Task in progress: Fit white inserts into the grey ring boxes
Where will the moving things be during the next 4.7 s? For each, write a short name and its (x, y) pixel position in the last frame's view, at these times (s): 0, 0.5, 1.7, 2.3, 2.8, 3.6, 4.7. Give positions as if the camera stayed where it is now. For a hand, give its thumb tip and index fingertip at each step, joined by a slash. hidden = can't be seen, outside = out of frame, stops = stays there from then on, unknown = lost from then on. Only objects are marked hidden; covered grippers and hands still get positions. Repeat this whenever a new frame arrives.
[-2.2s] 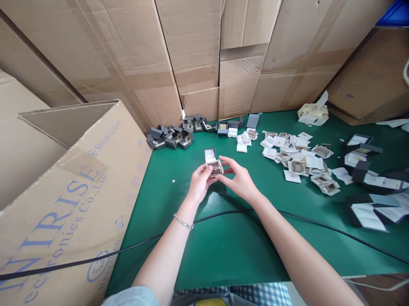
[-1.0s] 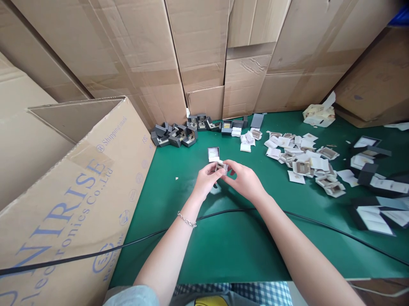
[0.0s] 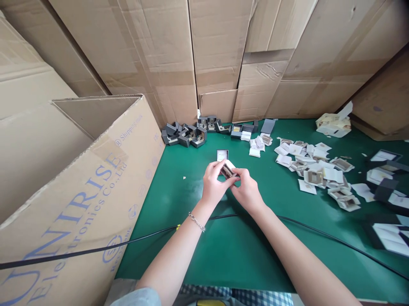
grey ring box with white-lined lid: (222, 157) (222, 157) (222, 157) (224, 161) (234, 169) stops
white ring insert: (228, 170) (225, 170) (243, 164) (249, 163) (235, 167) (230, 170) (231, 168)
left hand: (237, 177)/(228, 160) (221, 165)/(228, 168) (223, 167)/(224, 168) (227, 170)/(215, 156) (235, 181)/(225, 158) (231, 183)/(226, 161) (231, 180)/(223, 159)
right hand: (232, 182)/(231, 171) (225, 180)/(226, 162) (240, 168)/(243, 158) (250, 160)/(247, 158) (234, 173)/(234, 163) (232, 175)/(232, 171) (233, 172)/(230, 166)

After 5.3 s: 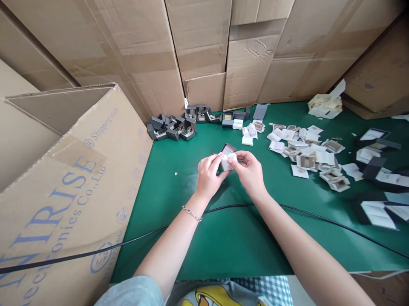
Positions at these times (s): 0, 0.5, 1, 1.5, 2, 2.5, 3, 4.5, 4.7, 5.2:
left hand: (231, 169)/(224, 154) (231, 171)/(226, 156) (231, 171)/(228, 157) (223, 168)/(224, 156) (225, 169)/(229, 159) (227, 170)/(229, 157) (228, 166)/(212, 145) (224, 166)/(225, 151) stops
right hand: (229, 159)/(232, 155) (234, 154)/(229, 160) (231, 155)/(226, 160) (223, 169)/(225, 154) (225, 170)/(224, 152) (225, 170)/(223, 154) (233, 162)/(234, 148) (230, 159)/(233, 149) (229, 160)/(231, 148) (230, 162)/(226, 150)

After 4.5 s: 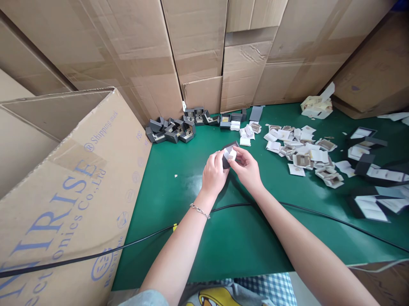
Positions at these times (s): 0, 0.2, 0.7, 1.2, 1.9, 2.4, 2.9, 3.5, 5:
grey ring box with white-lined lid: (228, 157) (228, 158) (231, 158) (231, 161) (231, 164) (232, 161) (230, 160) (225, 153) (219, 159)
white ring insert: (231, 156) (230, 155) (229, 157) (230, 157) (229, 158) (228, 158) hidden hidden (214, 160)
left hand: (224, 166)/(224, 152) (224, 166)/(224, 152) (224, 166)/(225, 153) (227, 168)/(228, 154) (229, 168)/(230, 156) (230, 167)/(229, 155) (226, 167)/(225, 153) (221, 162)/(216, 148) (215, 158)/(205, 148)
right hand: (229, 160)/(231, 149) (229, 161)/(230, 149) (229, 162)/(225, 151) (233, 157)/(226, 154) (233, 157)/(227, 158) (231, 159)/(227, 156) (228, 158)/(223, 157) (220, 168)/(217, 151) (226, 164)/(230, 158)

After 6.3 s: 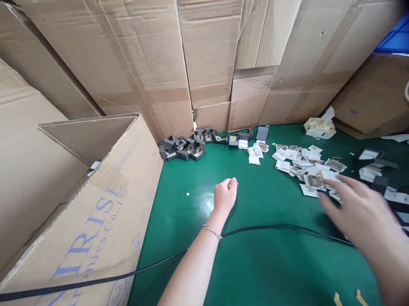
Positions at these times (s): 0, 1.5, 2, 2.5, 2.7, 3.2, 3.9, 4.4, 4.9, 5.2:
grey ring box with unlined lid: hidden (233, 174) (233, 174) (233, 174) (233, 174) (232, 175) (232, 173) (242, 175) (248, 176) (251, 178)
white folded insert: (254, 160) (254, 160) (254, 160) (254, 160) (254, 160) (253, 160) (255, 170) (254, 172) (248, 176) (248, 176)
left hand: (234, 179)/(239, 188) (202, 172)/(211, 173) (205, 172)/(214, 174) (213, 172)/(225, 177) (213, 171)/(226, 176) (224, 175)/(228, 173) (234, 181)/(226, 172) (245, 185)/(239, 174) (248, 188)/(247, 180) (249, 189)/(251, 183)

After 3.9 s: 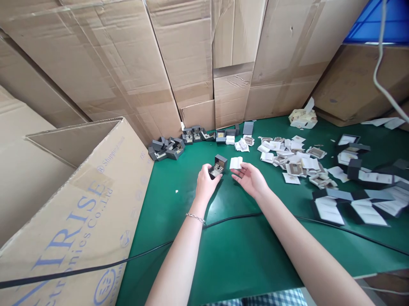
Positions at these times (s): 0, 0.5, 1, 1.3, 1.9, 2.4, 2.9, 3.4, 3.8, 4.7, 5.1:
grey ring box with unlined lid: (217, 167) (222, 168) (227, 169) (230, 170) (229, 169) (231, 170) (231, 170) (221, 168) (231, 172) (229, 173) (226, 174)
white folded insert: (236, 163) (233, 164) (227, 169) (227, 168) (228, 168) (228, 169) (228, 169) (220, 167) (229, 171) (227, 172) (225, 173)
left hand: (220, 176)/(212, 167) (227, 178)/(219, 167) (229, 180)/(225, 172) (231, 181)/(229, 175) (230, 181)/(229, 174) (231, 182)/(232, 175) (233, 182)/(233, 176) (226, 175)/(212, 164) (233, 181)/(222, 168) (228, 176)/(220, 168) (226, 174)/(220, 172)
right hand: (242, 164)/(240, 164) (235, 167)/(236, 172) (233, 176)/(229, 176) (233, 177)/(231, 179) (234, 176)/(231, 177) (233, 174)/(232, 177) (234, 176)/(229, 177) (239, 168)/(232, 167) (236, 168)/(235, 164) (236, 172)/(236, 167) (232, 173)/(232, 167)

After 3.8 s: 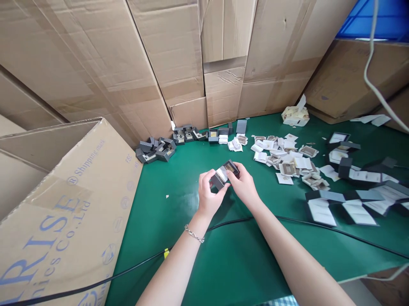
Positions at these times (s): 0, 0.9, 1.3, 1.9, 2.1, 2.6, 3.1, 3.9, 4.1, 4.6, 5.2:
grey ring box with unlined lid: (224, 175) (222, 176) (219, 177) (218, 179) (219, 179) (217, 182) (219, 183) (217, 185) (219, 183) (211, 183) (207, 179)
white folded insert: (222, 175) (220, 175) (217, 177) hidden hidden hidden hidden hidden hidden (210, 180) (207, 177)
left hand: (226, 185)/(214, 172) (221, 179)/(212, 171) (218, 178)/(212, 175) (216, 176)/(214, 175) (216, 177)/(214, 175) (216, 181)/(215, 177) (221, 185)/(220, 177) (218, 187)/(218, 181) (219, 188)/(218, 182) (219, 181)/(216, 177) (217, 176)/(211, 172)
right hand: (229, 171)/(228, 166) (229, 175)/(229, 170) (226, 177)/(225, 170) (223, 178)/(221, 173) (223, 178)/(222, 173) (224, 179)/(219, 176) (226, 180)/(217, 178) (226, 184)/(216, 181) (224, 184)/(215, 177) (223, 173)/(223, 169) (258, 160)/(263, 152)

